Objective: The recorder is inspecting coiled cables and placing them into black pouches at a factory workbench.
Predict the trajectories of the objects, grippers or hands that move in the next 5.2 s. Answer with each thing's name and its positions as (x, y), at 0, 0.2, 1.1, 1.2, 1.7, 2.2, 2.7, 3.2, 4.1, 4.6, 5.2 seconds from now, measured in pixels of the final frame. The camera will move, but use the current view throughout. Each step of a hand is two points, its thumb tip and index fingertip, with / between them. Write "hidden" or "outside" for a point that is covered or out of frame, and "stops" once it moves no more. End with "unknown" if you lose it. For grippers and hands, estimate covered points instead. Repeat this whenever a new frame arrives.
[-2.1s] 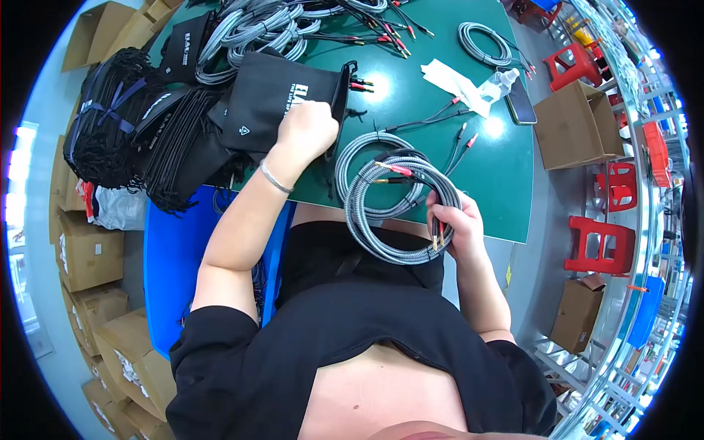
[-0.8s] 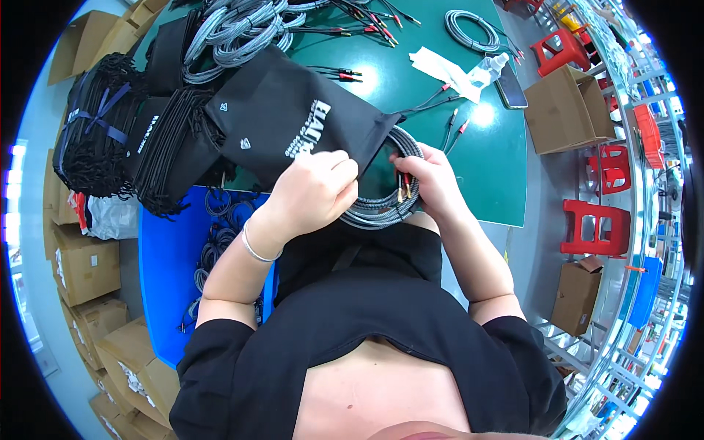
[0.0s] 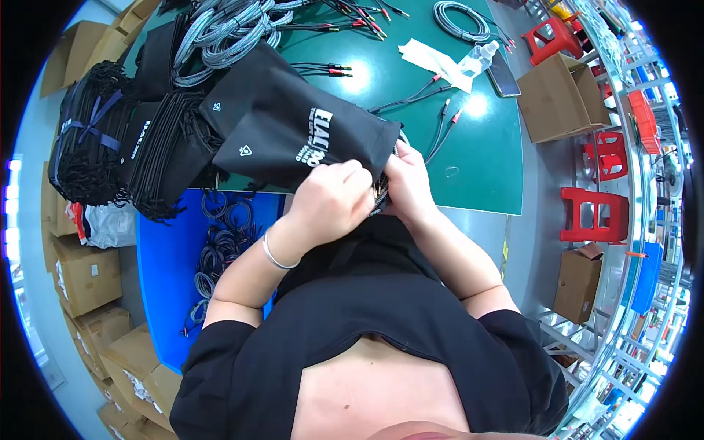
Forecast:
coiled grey braided cable: (382, 189) (373, 171) (323, 73) (327, 60) hidden hidden hidden hidden hidden hidden hidden
black drawstring pouch: (303, 132) (356, 121) (317, 95) (319, 84) (360, 187) hidden hidden hidden hidden hidden hidden
coiled grey braided cable: (365, 161) (365, 161) (365, 161) (365, 161) (365, 161) (365, 161) (365, 161) (370, 160) (408, 182) (406, 172) (402, 166)
left hand: (364, 183)/(355, 185) (380, 204)/(371, 203) (250, 102)/(253, 108) (231, 73)/(235, 78) (132, 160)/(131, 171) (113, 22)/(120, 23) (297, 143)/(289, 122) (359, 138)/(353, 107) (345, 144)/(349, 135) (346, 146)/(365, 125) (341, 135)/(347, 112)
right hand: (372, 149)/(364, 134) (392, 129)/(383, 113) (397, 62)/(403, 59) (406, 47)/(416, 47) (574, 107)/(582, 117) (406, 3)/outside (439, 167)/(436, 153) (396, 166)/(405, 138) (391, 166)/(394, 137) (391, 159)/(402, 116) (388, 174)/(382, 144)

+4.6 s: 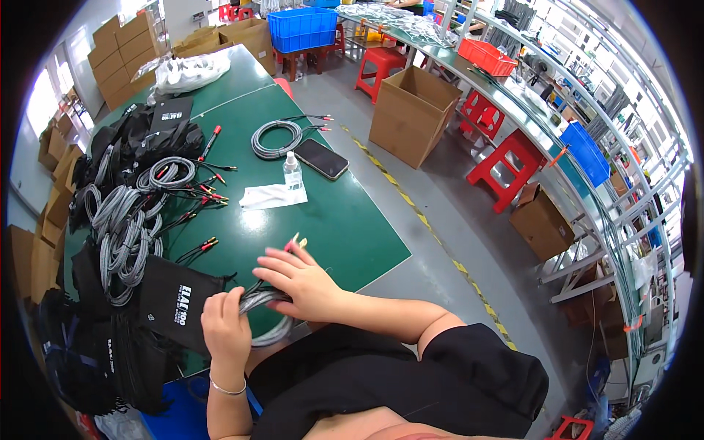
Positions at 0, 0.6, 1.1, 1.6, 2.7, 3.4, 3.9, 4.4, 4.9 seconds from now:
coiled grey braided cable: (262, 316) (264, 311) (266, 325) (271, 322) (264, 317) (260, 315) (274, 300) (278, 304) (275, 324)
black drawstring pouch: (179, 302) (179, 302) (179, 302) (179, 302) (179, 302) (179, 302) (182, 307) (209, 306) (200, 311)
left hand: (239, 309)/(238, 290) (232, 302)/(223, 287) (255, 341)/(255, 340) (249, 328)/(244, 322) (231, 323)/(241, 312) (234, 326)/(236, 299) (220, 328)/(211, 320) (247, 320)/(244, 321) (239, 319)/(235, 319)
right hand: (275, 298)/(257, 267) (278, 310)/(264, 290) (282, 323)/(264, 305) (294, 321)/(285, 309) (290, 314)/(286, 308) (291, 311)/(284, 304) (304, 297)/(299, 292) (318, 291)/(309, 285) (302, 312)/(299, 309)

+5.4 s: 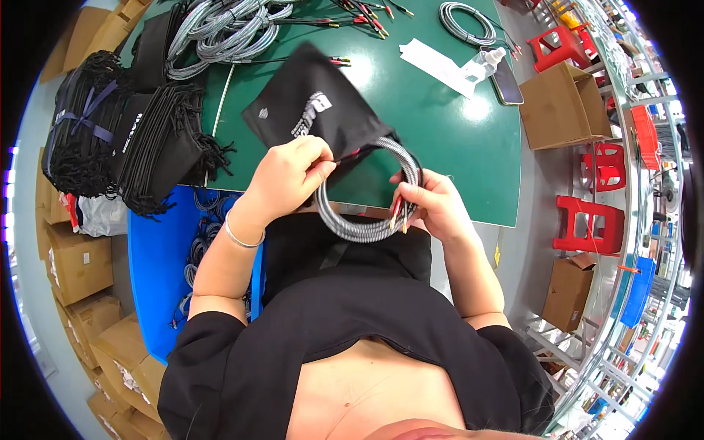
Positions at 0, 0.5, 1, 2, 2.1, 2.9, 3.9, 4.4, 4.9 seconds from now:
black drawstring pouch: (313, 112) (364, 119) (381, 108) (375, 121) (375, 121) (330, 224) (439, 182) (385, 145) (354, 121)
left hand: (330, 164)/(325, 160) (372, 188)/(366, 185) (353, 173)/(359, 161) (309, 173)/(314, 144) (311, 172)/(317, 144) (282, 151)/(286, 166) (226, 164)/(230, 167) (177, 116)/(181, 122) (178, 110)/(188, 111)
right hand: (399, 190)/(389, 185) (386, 176)/(380, 166) (391, 179)/(398, 160) (391, 199)/(394, 183) (411, 179)/(419, 159) (346, 273)/(334, 201) (544, 188)/(550, 173) (572, 167)/(572, 166) (566, 141)/(559, 139)

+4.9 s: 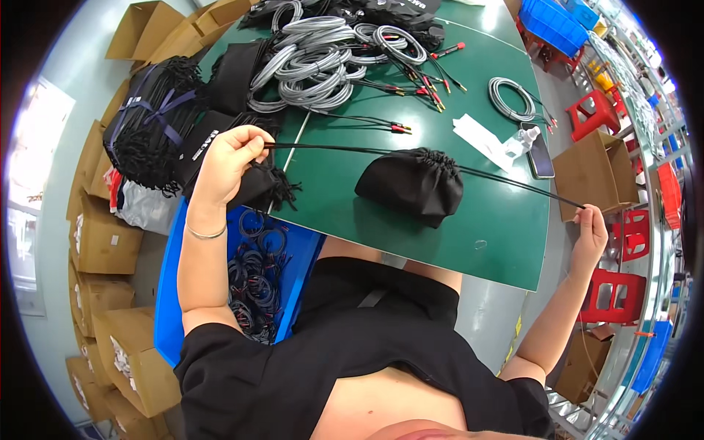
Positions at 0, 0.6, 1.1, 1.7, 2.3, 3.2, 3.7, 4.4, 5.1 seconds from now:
black drawstring pouch: (412, 185) (418, 177) (437, 217) (188, 42) hidden hidden hidden hidden hidden
black drawstring pouch: (234, 77) (234, 77) (234, 77) (234, 77) (237, 72) (202, 85) (195, 82) (284, 75) (334, 164)
black drawstring pouch: hidden hidden hidden hidden hidden hidden (260, 89) (313, 65) (382, 158)
left hand: (263, 141)/(271, 145) (293, 151)/(307, 152) (225, 175)/(229, 177) unknown
right hand: (584, 209)/(578, 208) (593, 210)/(583, 203) (620, 239)/(615, 231) (519, 119)/(513, 100) (473, 217)/(471, 213) stops

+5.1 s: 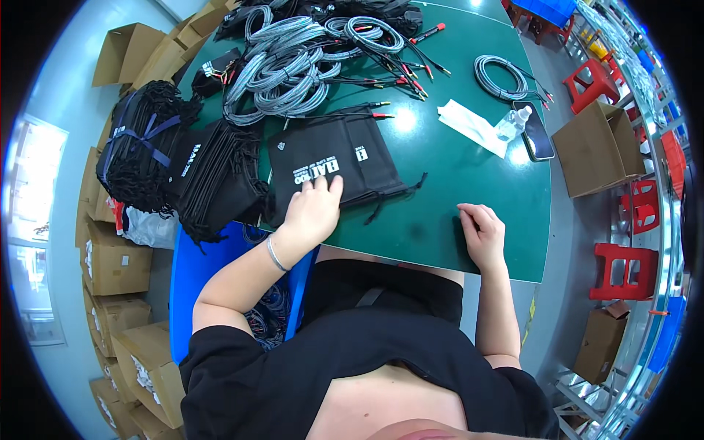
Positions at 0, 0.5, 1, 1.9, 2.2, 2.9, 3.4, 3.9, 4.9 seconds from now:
black drawstring pouch: (368, 154) (356, 145) stops
bunch of coiled grey cables: (283, 57) (286, 55) (265, 26) (376, 227) (376, 226) (402, 225) (400, 225) (399, 223) (404, 226)
left hand: (326, 200)/(331, 179) (276, 96)/(273, 72) (259, 9)/(253, 8) (364, 275)/(378, 250) (377, 273)/(382, 250) (417, 272)/(443, 220) (455, 223)/(460, 221) (451, 234)/(455, 232) (451, 248)/(455, 243)
right hand: (466, 212)/(463, 206) (464, 210)/(463, 205) (462, 208)/(460, 203) (450, 245)/(444, 223) (440, 219)/(433, 201) (468, 234)/(458, 222) (484, 233)/(474, 219) (484, 228)/(473, 219) (460, 248)/(472, 222)

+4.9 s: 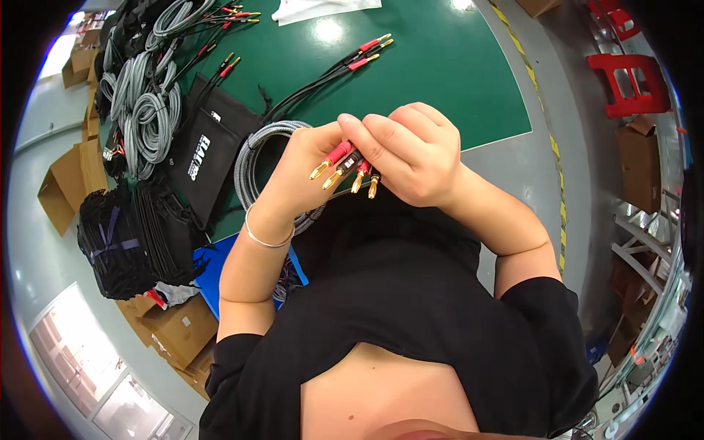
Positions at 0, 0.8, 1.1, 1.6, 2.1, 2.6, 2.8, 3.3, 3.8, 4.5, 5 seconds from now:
bunch of coiled grey cables: (277, 176) (275, 177) (271, 172) (278, 187) (290, 184) stops
left hand: (364, 155)/(367, 145) (359, 150)/(364, 146) (361, 178)/(372, 157) (337, 109)/(335, 92) (354, 86)/(360, 93) (358, 89)/(363, 94) (360, 93)/(367, 95) (363, 97)/(368, 103) (362, 102)/(364, 106) (365, 107)/(365, 111) (368, 107)/(367, 111)
right hand: (369, 151)/(345, 117) (368, 150)/(350, 119) (397, 153)/(395, 139) (459, 139)/(440, 132) (396, 101)/(374, 80) (391, 73)/(376, 77) (389, 76)/(372, 77) (385, 84)/(371, 83) (398, 74)/(392, 71) (409, 66)/(402, 71) (413, 65)/(404, 76)

